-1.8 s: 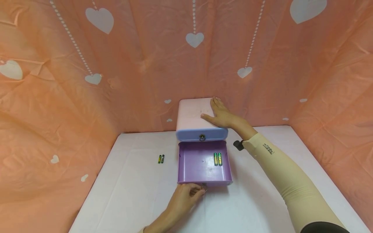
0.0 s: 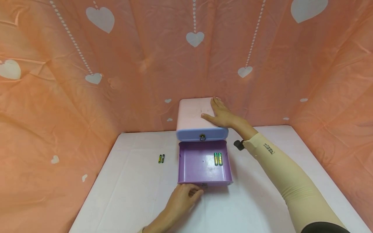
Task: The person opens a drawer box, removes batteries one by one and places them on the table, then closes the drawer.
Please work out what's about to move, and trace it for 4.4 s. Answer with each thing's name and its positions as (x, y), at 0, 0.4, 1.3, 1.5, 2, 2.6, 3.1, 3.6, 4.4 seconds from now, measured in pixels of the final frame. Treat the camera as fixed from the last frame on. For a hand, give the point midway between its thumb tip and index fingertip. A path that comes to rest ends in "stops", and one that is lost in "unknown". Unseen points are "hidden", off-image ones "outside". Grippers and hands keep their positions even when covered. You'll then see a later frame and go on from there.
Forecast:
left hand: (200, 193) (201, 196) (203, 178) (204, 174) (207, 166) (211, 161) (213, 161) stops

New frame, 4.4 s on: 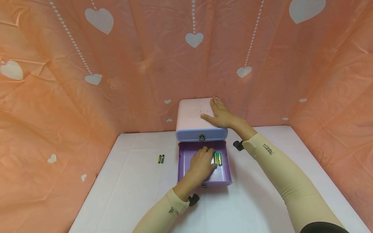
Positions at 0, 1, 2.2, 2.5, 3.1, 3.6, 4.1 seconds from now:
green and gold battery: (216, 159) (213, 158) (199, 156) (194, 154) (179, 154) (170, 159) (163, 165)
left hand: (213, 159) (212, 160) (197, 157) (191, 156) (177, 155) (168, 160) (161, 166)

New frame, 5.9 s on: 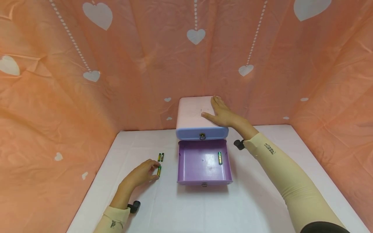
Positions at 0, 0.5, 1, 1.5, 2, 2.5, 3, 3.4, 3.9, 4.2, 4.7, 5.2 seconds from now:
left hand: (157, 173) (156, 173) (157, 172) (160, 164) (169, 159) (181, 159) (196, 159) (203, 159) (210, 159) (213, 159) (216, 159) (218, 159)

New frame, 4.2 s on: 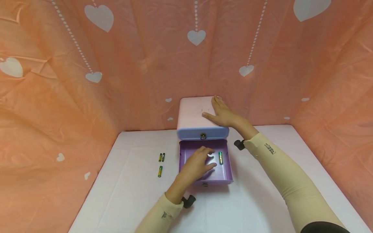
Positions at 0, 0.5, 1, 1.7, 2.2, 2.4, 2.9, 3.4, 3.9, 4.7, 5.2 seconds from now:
green and gold battery: (221, 158) (221, 158) (221, 158) (221, 158) (221, 158) (220, 159) (217, 159) (209, 159) (200, 159) (182, 159) (171, 159)
left hand: (213, 159) (216, 159) (218, 159) (218, 158) (218, 159) (218, 160) (215, 161) (208, 160) (199, 160) (180, 160) (168, 161)

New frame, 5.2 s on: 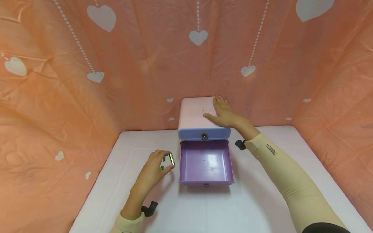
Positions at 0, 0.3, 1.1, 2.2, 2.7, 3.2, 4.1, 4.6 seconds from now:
green and gold battery: (172, 159) (166, 159) (158, 168) stops
left hand: (169, 161) (163, 161) (155, 170) (156, 172) (157, 172) (156, 173) (156, 172) (159, 168)

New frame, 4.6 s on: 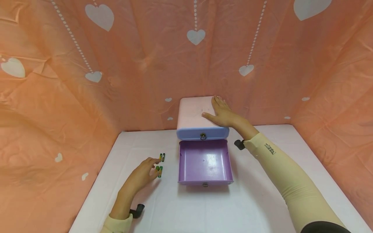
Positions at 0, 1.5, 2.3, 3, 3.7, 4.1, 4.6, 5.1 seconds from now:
left hand: (158, 168) (187, 180) (202, 195) (202, 197) (202, 196) (202, 195) (203, 195) (204, 192)

